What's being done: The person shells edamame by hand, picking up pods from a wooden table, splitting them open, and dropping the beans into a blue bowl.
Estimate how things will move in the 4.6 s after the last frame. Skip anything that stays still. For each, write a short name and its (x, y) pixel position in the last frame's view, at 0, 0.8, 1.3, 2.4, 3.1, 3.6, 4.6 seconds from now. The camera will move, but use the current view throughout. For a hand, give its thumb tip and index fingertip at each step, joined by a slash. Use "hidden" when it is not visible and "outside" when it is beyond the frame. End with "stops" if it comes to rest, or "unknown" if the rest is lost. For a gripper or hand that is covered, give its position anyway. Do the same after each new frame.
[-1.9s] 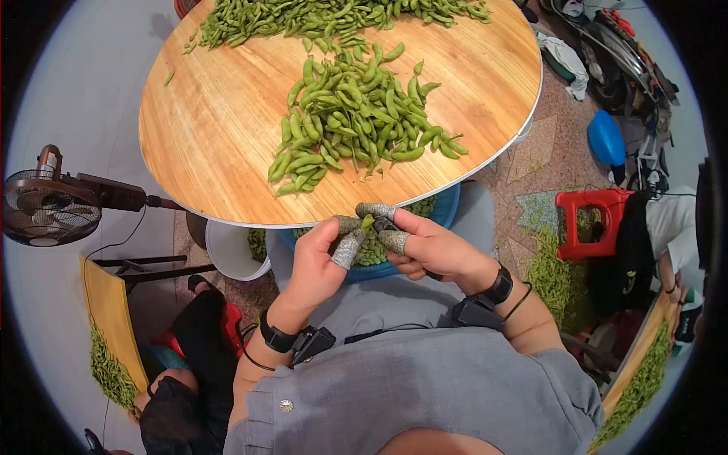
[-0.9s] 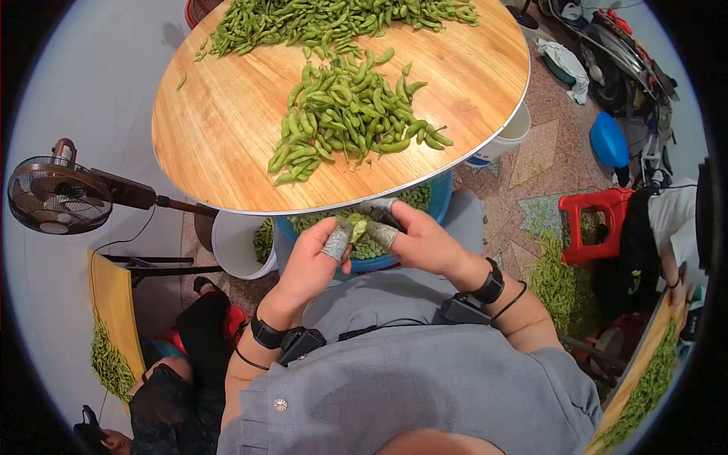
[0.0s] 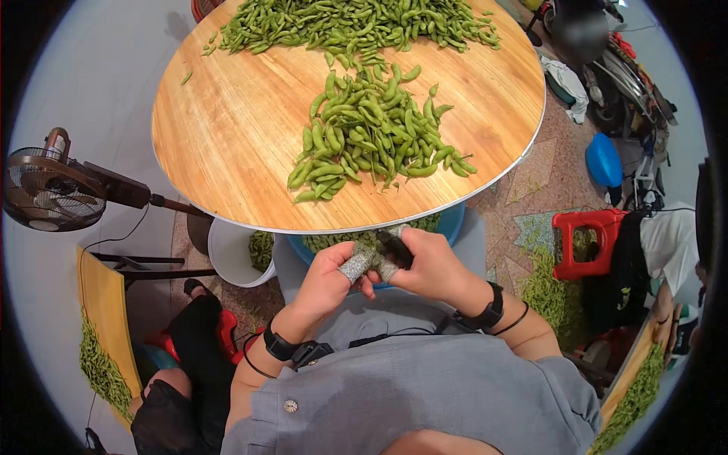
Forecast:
small black shelling knife: (395, 247) (368, 194) (381, 226) (385, 235) (396, 232) (399, 232) (387, 241)
green edamame pod: (370, 247) (249, 242) hidden hidden hidden hidden hidden
green edamame pod: hidden hidden (347, 210) (365, 232) (374, 229) (376, 226) hidden
left hand: (368, 261)/(377, 262) (243, 257)/(241, 245) (342, 237)/(352, 230) (361, 251)/(361, 251) (369, 248)/(364, 240) (364, 235)/(370, 239) (391, 279)/(387, 269)
right hand: (383, 267)/(396, 250) (365, 204)/(369, 192) (370, 235)/(372, 214) (390, 247)/(362, 229) (399, 249)/(376, 232) (399, 247)/(379, 231) (386, 259)/(392, 243)

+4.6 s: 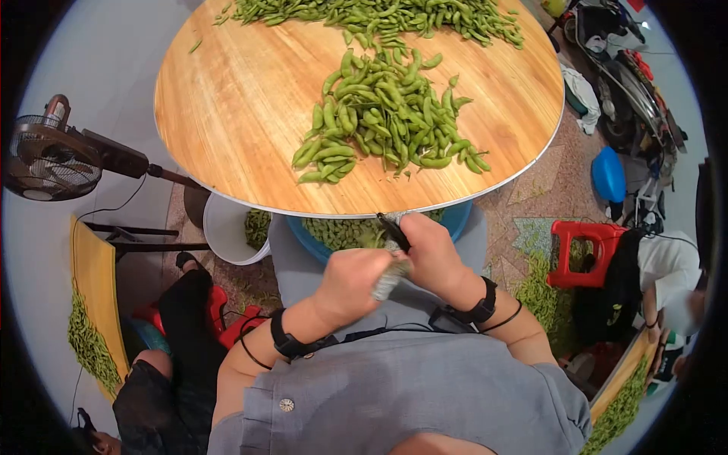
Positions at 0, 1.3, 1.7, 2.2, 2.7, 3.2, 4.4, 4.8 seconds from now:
small black shelling knife: (394, 232) (360, 247) (355, 246) (373, 238) (358, 151) (376, 174) (391, 232) (395, 232)
green edamame pod: hidden hidden hidden hidden hidden (351, 183) (369, 226) (373, 223)
left hand: (396, 274)/(392, 262) (280, 246)/(287, 239) (300, 265)/(306, 261) (263, 261)/(267, 256) (259, 222)/(252, 204) (334, 196)/(341, 193) (362, 240)/(365, 234) (367, 241)/(360, 227)
right hand: (390, 251)/(398, 235) (367, 257)/(364, 244) (359, 261)/(357, 246) (361, 252)/(366, 235) (356, 161)/(361, 149) (376, 188)/(365, 167) (400, 248)/(370, 230) (401, 251)/(377, 231)

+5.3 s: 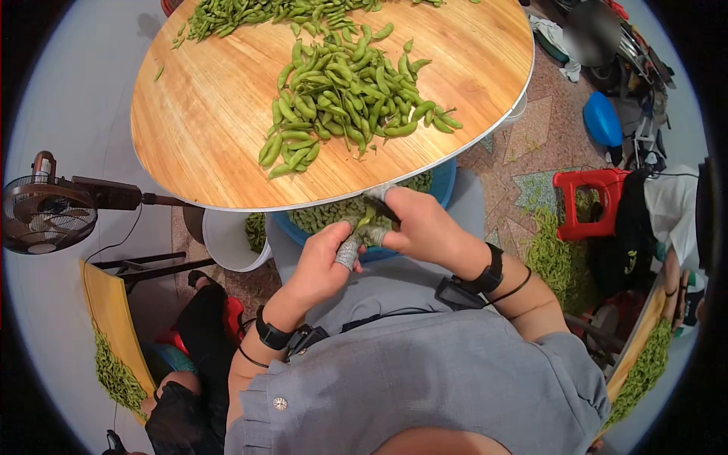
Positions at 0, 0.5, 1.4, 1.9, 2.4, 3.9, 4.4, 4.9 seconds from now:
small black shelling knife: (382, 209) (376, 215) (365, 213) (371, 215) (368, 156) (355, 231) (373, 215) (382, 209)
green edamame pod: (366, 217) (333, 227) (343, 225) (288, 235) hidden hidden hidden hidden
green edamame pod: hidden hidden hidden hidden (335, 157) (330, 231) (344, 232) (358, 233)
left hand: (349, 249)/(359, 247) (319, 255)/(325, 249) (340, 246)/(347, 242) (277, 247)/(270, 251) (253, 243)/(251, 230) (319, 241)/(333, 244) (361, 248)/(362, 246) (346, 228)/(351, 236)
right hand: (371, 232)/(379, 209) (381, 222)/(380, 209) (353, 233)/(345, 225) (371, 222)/(367, 206) (350, 177)/(352, 167) (360, 239)/(337, 233) (363, 231)/(361, 219) (364, 231)/(353, 215)

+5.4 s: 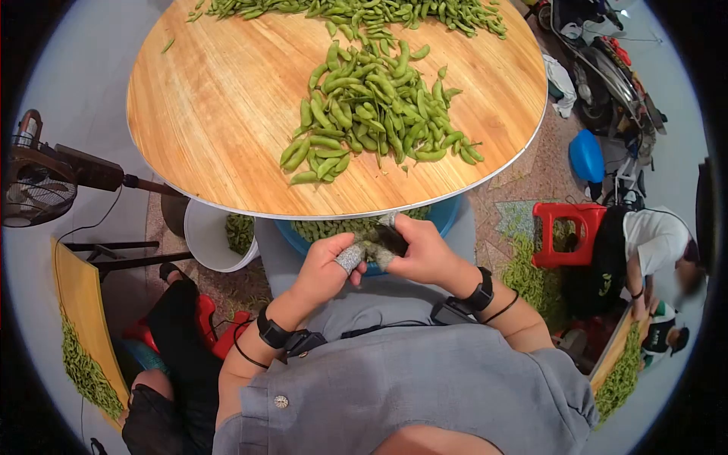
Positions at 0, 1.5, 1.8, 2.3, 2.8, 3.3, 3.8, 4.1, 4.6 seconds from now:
small black shelling knife: (391, 239) (385, 227) (392, 228) (394, 223) (392, 222) (398, 227) (406, 231) (402, 240) (375, 205)
green edamame pod: hidden (343, 211) (364, 212) (364, 217) (371, 221) (375, 224) (379, 228) (382, 242) (347, 230)
left hand: (363, 259)/(364, 258) (337, 228)/(344, 214) (359, 231)/(358, 221) (354, 233)/(357, 221) (363, 234)/(358, 226) (363, 239)/(361, 230) (371, 246)/(377, 238) (369, 269)/(384, 264) (341, 245)/(346, 227)
right hand: (380, 253)/(378, 231) (376, 249)/(366, 215) (391, 246)/(374, 210) (396, 241)/(367, 206) (395, 238)/(367, 214) (406, 247)/(378, 230) (415, 252)/(392, 238) (401, 251)/(408, 236) (372, 217)/(376, 202)

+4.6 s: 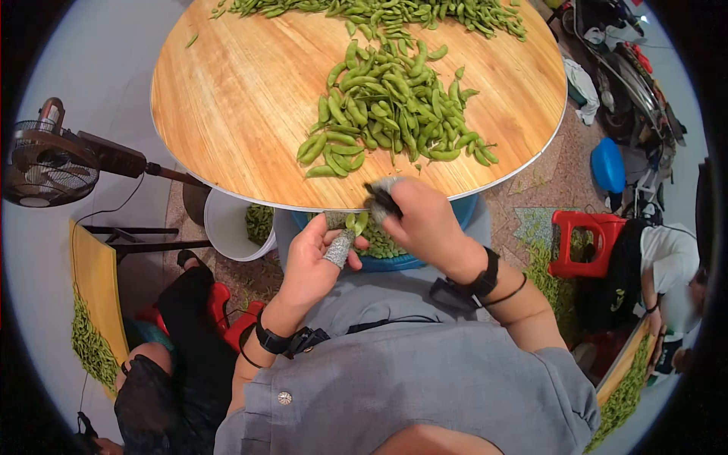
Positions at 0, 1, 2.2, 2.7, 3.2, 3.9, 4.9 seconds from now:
small black shelling knife: (384, 200) (407, 184) (405, 225) (414, 208) (390, 213) (398, 126) (413, 201)
green edamame pod: hidden (374, 191) (383, 217) (375, 222) (368, 228) hidden hidden
left hand: (350, 238)/(356, 221) (368, 207)/(374, 199) (374, 233)/(369, 228) (386, 230)/(398, 226) (358, 237)/(355, 232) (232, 225)/(222, 234) (373, 209)/(378, 207)
right hand: (382, 212)/(386, 198) (402, 199)/(391, 191) (406, 245)/(383, 220) (403, 232)/(406, 220) (385, 237)/(392, 223) (401, 136)/(406, 123) (412, 220)/(394, 192)

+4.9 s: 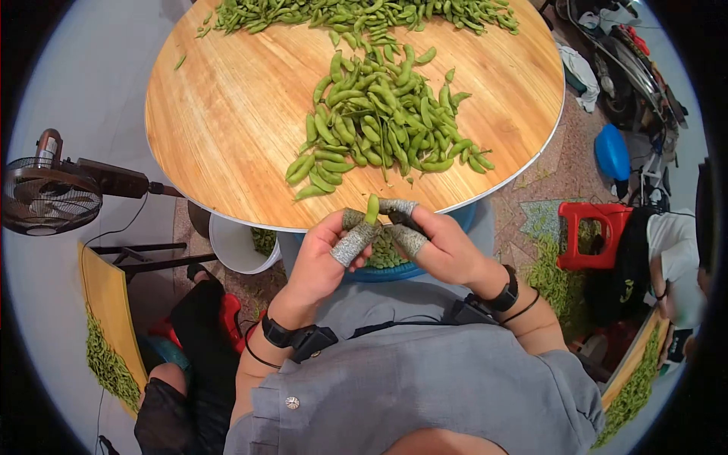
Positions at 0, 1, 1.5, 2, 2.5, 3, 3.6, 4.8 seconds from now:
white plastic bucket: (243, 245) (243, 245) (243, 245) (243, 245) (243, 245) (243, 245) (242, 240) (265, 280)
small black shelling knife: (403, 221) (408, 242) (389, 256) (403, 249) (398, 255) (393, 250) (417, 244) (425, 148)
green edamame pod: (372, 209) (389, 241) (367, 248) (385, 260) (371, 251) (371, 267) hidden hidden
left hand: (363, 231)/(369, 228) (374, 261)/(383, 261) (357, 271)/(350, 268) (371, 292)/(378, 287) (354, 274)/(356, 277) (366, 286)/(373, 284) (243, 253)/(236, 248) (268, 284)/(267, 278)
right hand: (402, 240)/(384, 212) (414, 242)/(393, 240) (395, 277)/(373, 256) (392, 270)/(400, 247) (407, 266)/(404, 252) (373, 270)/(373, 264) (409, 253)/(420, 247) (413, 164)/(433, 161)

